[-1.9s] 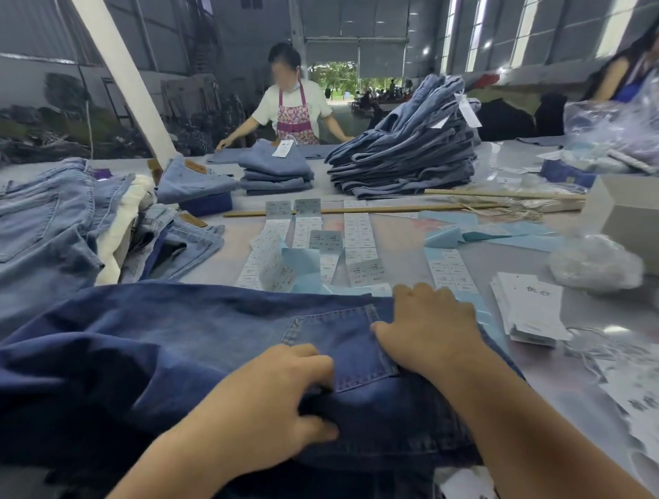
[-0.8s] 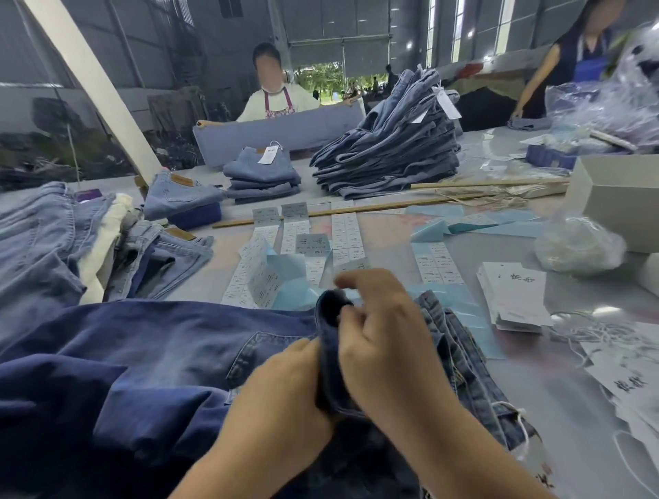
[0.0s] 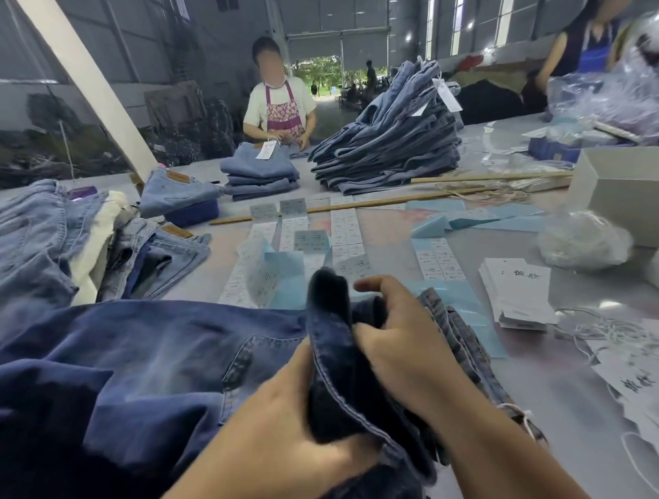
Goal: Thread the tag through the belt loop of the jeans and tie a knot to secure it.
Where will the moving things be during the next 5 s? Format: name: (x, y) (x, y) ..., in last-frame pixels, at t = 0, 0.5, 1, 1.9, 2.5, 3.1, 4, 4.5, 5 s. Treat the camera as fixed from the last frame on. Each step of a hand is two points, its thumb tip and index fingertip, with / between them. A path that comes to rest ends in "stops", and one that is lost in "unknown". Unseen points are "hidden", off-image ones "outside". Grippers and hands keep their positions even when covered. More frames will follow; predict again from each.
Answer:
dark blue jeans: (221, 381) (231, 375) (261, 366) (215, 361) (230, 376) (227, 375) (231, 379) (202, 375) (182, 379)
left hand: (383, 409)/(370, 315) (249, 382)/(259, 329) (279, 351)/(292, 323) (308, 369)/(304, 340) (334, 357)/(340, 355) (321, 358)/(331, 337) (327, 355)/(322, 299) (326, 354)/(320, 344) (275, 370)/(281, 380)
right hand: (349, 326)/(345, 290) (337, 304)/(339, 318) (333, 335)/(341, 330) (398, 330)/(385, 318) (387, 358)/(372, 330) (402, 391)/(350, 318) (375, 346)/(365, 370) (330, 336)/(312, 362) (290, 362)/(308, 364)

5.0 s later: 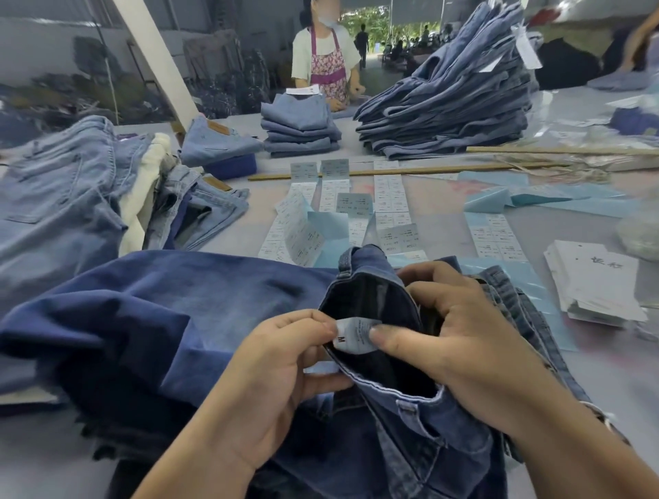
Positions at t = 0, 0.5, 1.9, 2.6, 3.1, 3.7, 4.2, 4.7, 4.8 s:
dark blue jeans: (232, 329) (236, 324) (394, 298) (498, 272) stops
blue sticker backing strip: (496, 238) (496, 238) (496, 238) (496, 238) (485, 239) stops
left hand: (340, 334)/(348, 345) (337, 335)/(353, 343) (476, 210)/(466, 201) (480, 262)/(482, 261) (487, 265)/(478, 260) (485, 259)/(478, 256) stops
right hand: (361, 327)/(374, 332) (358, 333)/(374, 334) (494, 293)/(467, 272) (508, 275)/(497, 267) (506, 274)/(491, 270) (495, 274)/(485, 268) (492, 278)/(485, 264) (492, 273)/(487, 272) (493, 271)/(488, 270)

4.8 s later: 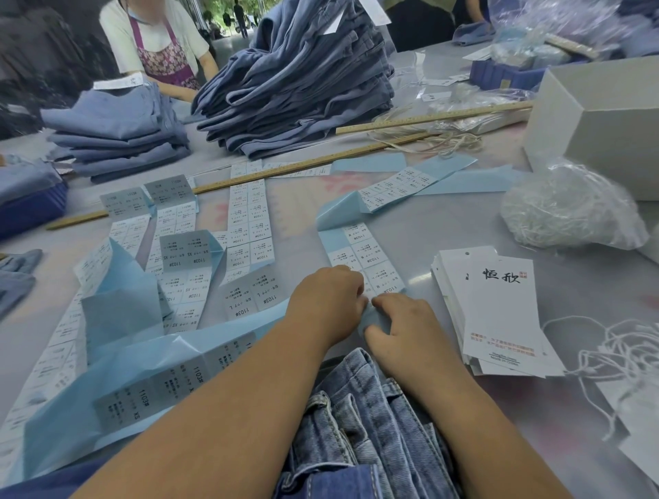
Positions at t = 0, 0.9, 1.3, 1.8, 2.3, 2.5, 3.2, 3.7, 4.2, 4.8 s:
blue sticker backing strip: (357, 257) (360, 254) (340, 253) (350, 249) (387, 250) (379, 251) (356, 235) (350, 257) (366, 263) (366, 263)
small white size sticker: hidden hidden hidden hidden (386, 292) (387, 291) (349, 254) (336, 236) (390, 237) (523, 268)
left hand: (365, 291)/(357, 292) (355, 288)/(359, 292) (372, 290)/(368, 281) (363, 286)/(365, 292) (383, 294)/(384, 300) (381, 285)/(384, 301) (329, 241)/(335, 260) (325, 232)/(335, 239) (379, 252)/(384, 225) (506, 265)/(524, 188)
right hand: (373, 320)/(368, 318) (390, 307)/(392, 278) (379, 315)/(385, 280) (380, 311)/(388, 280) (389, 296)/(396, 279) (382, 299)/(389, 282) (374, 308)/(364, 303) (370, 313)/(374, 295) (410, 259)/(399, 257) (527, 249)/(522, 254)

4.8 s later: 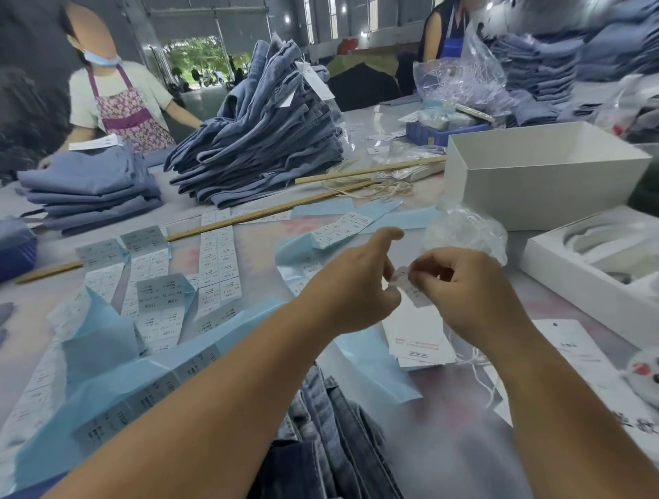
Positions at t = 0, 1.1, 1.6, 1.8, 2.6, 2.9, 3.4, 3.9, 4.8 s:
small white size sticker: (410, 285) (413, 304) (419, 310) (419, 314) (420, 319) (419, 320) (418, 321) (414, 318) (405, 314)
white printed hang tag: (417, 327) (417, 327) (417, 327) (417, 327) (417, 327) (417, 327) (417, 327) (416, 329) (406, 318)
left hand: (400, 284)/(407, 232) (423, 348)/(399, 337) (421, 350)/(398, 339) (421, 351)/(398, 340) (423, 350)/(399, 340) (422, 351)/(399, 341) (421, 351)/(398, 341) (417, 343)/(397, 340) (398, 321)/(378, 300)
right hand: (412, 272)/(404, 275) (420, 297)/(421, 299) (427, 307)/(429, 305) (426, 311)/(428, 307) (428, 316)/(429, 316) (432, 315)/(430, 316) (410, 308)/(442, 298) (417, 294)/(431, 317) (434, 295)/(425, 300)

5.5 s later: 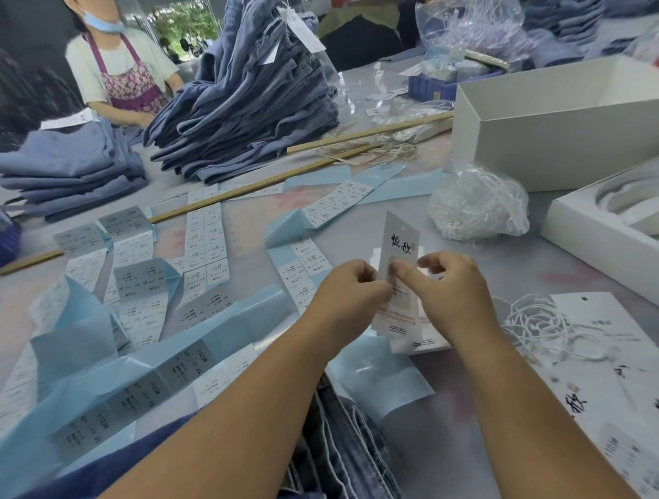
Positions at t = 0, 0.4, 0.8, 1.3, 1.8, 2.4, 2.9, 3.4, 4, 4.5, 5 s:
small white size sticker: (399, 288) (412, 295) (436, 321) (479, 324) (511, 372) (503, 352) (512, 363) (503, 351) (499, 310) (481, 312) (361, 384)
white printed hang tag: (398, 280) (412, 295) (437, 321) (479, 324) (518, 376) (508, 354) (518, 368) (509, 358) (500, 310) (480, 310) (359, 383)
left hand: (386, 290)/(382, 290) (412, 304)/(416, 288) (437, 337)/(440, 319) (469, 340)/(481, 326) (490, 380)/(500, 378) (494, 359)/(496, 344) (500, 366)/(498, 361) (494, 357)/(494, 343) (493, 329)/(503, 312) (471, 327)/(486, 310) (360, 427)/(395, 357)
right hand: (393, 260)/(416, 262) (410, 253)/(420, 265) (456, 218)/(468, 213) (565, 195)/(571, 184) (609, 209)/(617, 198) (535, 257)/(528, 260) (526, 317)/(504, 302) (537, 331)/(507, 310) (552, 289)/(523, 281) (540, 276)/(539, 287) (427, 271)/(401, 302)

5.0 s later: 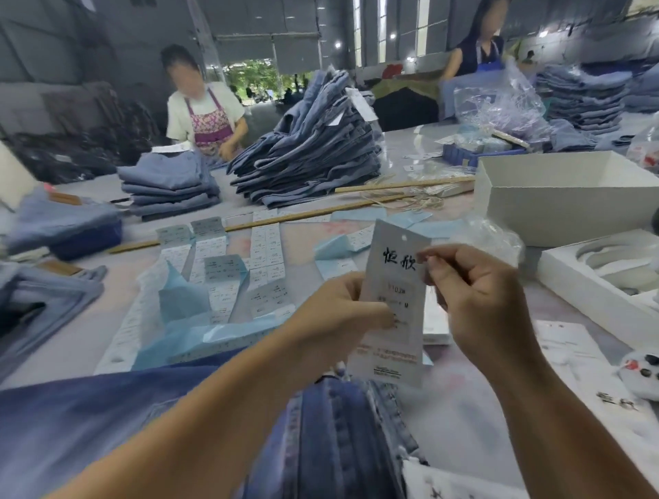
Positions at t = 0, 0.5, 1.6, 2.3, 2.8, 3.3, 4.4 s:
dark blue jeans: (134, 417) (134, 417) (126, 426) (141, 432) (133, 434) (122, 439) (126, 449)
small white size sticker: (391, 306) (299, 382) (338, 362) (361, 409) (328, 455) (304, 463) (302, 483)
white printed hang tag: (390, 306) (296, 379) (337, 358) (360, 409) (328, 461) (301, 471) (298, 489)
left hand: (389, 321)/(410, 299) (289, 394)/(322, 364) (258, 343)/(247, 349) (337, 385)/(327, 390) (334, 389)/(341, 389) (317, 374)/(321, 387) (301, 397)/(303, 377)
right hand: (431, 255)/(417, 263) (339, 291)/(331, 314) (407, 281)/(386, 301) (398, 314)/(390, 328) (346, 355)/(332, 369) (330, 367)/(325, 386) (318, 388)/(314, 391)

